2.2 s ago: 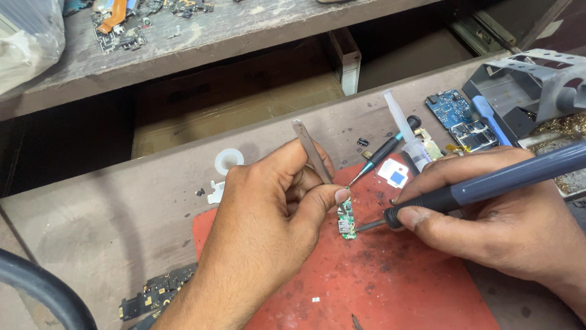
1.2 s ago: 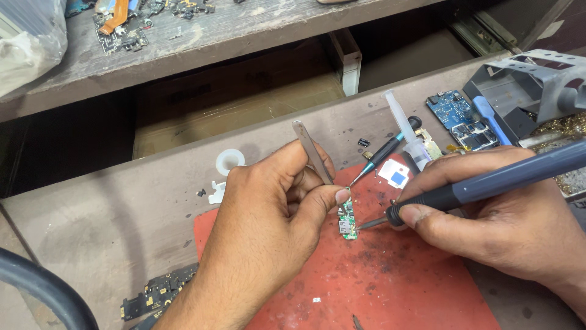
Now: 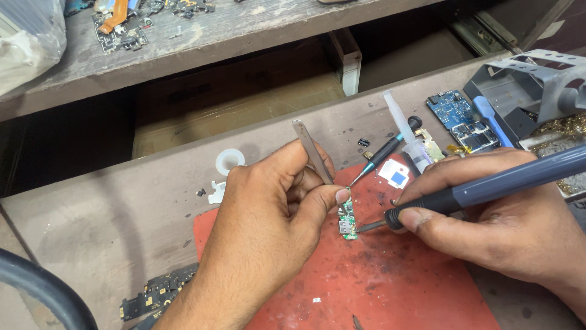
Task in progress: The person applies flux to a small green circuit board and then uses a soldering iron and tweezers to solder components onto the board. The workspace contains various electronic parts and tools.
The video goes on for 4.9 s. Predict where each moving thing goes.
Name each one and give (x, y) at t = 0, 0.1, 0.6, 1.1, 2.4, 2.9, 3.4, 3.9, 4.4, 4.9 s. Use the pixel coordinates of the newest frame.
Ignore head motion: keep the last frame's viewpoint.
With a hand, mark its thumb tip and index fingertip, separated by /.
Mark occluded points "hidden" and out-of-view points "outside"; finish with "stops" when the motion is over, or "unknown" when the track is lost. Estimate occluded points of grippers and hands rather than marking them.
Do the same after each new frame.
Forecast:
right hand: (413, 222)/(404, 209) (413, 224)/(403, 211) (413, 219)/(407, 204) (416, 204)/(406, 189) (405, 197)/(399, 178) (406, 197)/(396, 179) (405, 202)/(396, 180) stops

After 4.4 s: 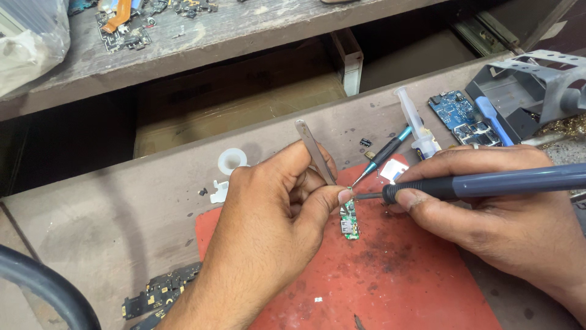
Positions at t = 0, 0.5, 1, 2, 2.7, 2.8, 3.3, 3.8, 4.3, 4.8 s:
blue-grey soldering iron: (479, 185) (481, 186) (483, 183) (479, 186) (486, 176) (488, 174) (492, 159) (494, 157) (504, 171) (515, 182)
right hand: (409, 199)/(401, 180) (410, 201)/(402, 180) (412, 198)/(403, 179) (408, 201)/(401, 181) (419, 188)/(411, 179) (421, 185)/(412, 178) (429, 164)/(421, 179) (434, 159)/(423, 176) (441, 171)/(439, 174) (456, 179)/(447, 170)

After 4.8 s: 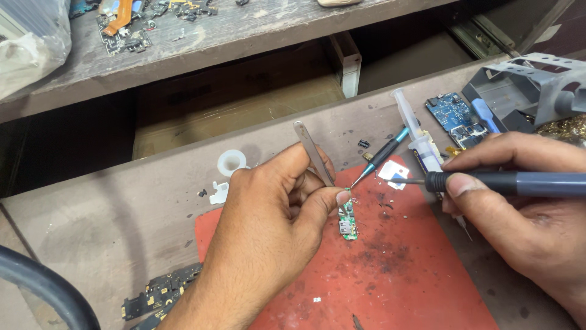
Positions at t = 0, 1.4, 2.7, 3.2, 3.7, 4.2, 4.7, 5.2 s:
blue-grey soldering iron: (513, 183) (509, 188) (491, 188) (480, 186) (473, 185) stops
right hand: (455, 180)/(445, 172) (453, 185)/(457, 174) (431, 197)/(429, 171) (413, 199)/(417, 185) (411, 199)/(413, 185) (410, 199)/(411, 183) (413, 203)/(412, 186) (411, 202)/(406, 185)

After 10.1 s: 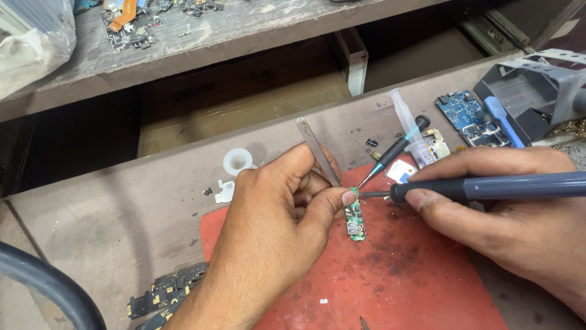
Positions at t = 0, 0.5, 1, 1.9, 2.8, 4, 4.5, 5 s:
blue-grey soldering iron: (483, 188) (485, 190) (488, 203) stops
right hand: (419, 203)/(415, 186) (421, 203)/(422, 186) (428, 225)/(422, 206) (425, 225)/(417, 210) (426, 230)/(416, 217) (429, 228)/(421, 212) (424, 225)/(418, 209) (425, 225)/(416, 211)

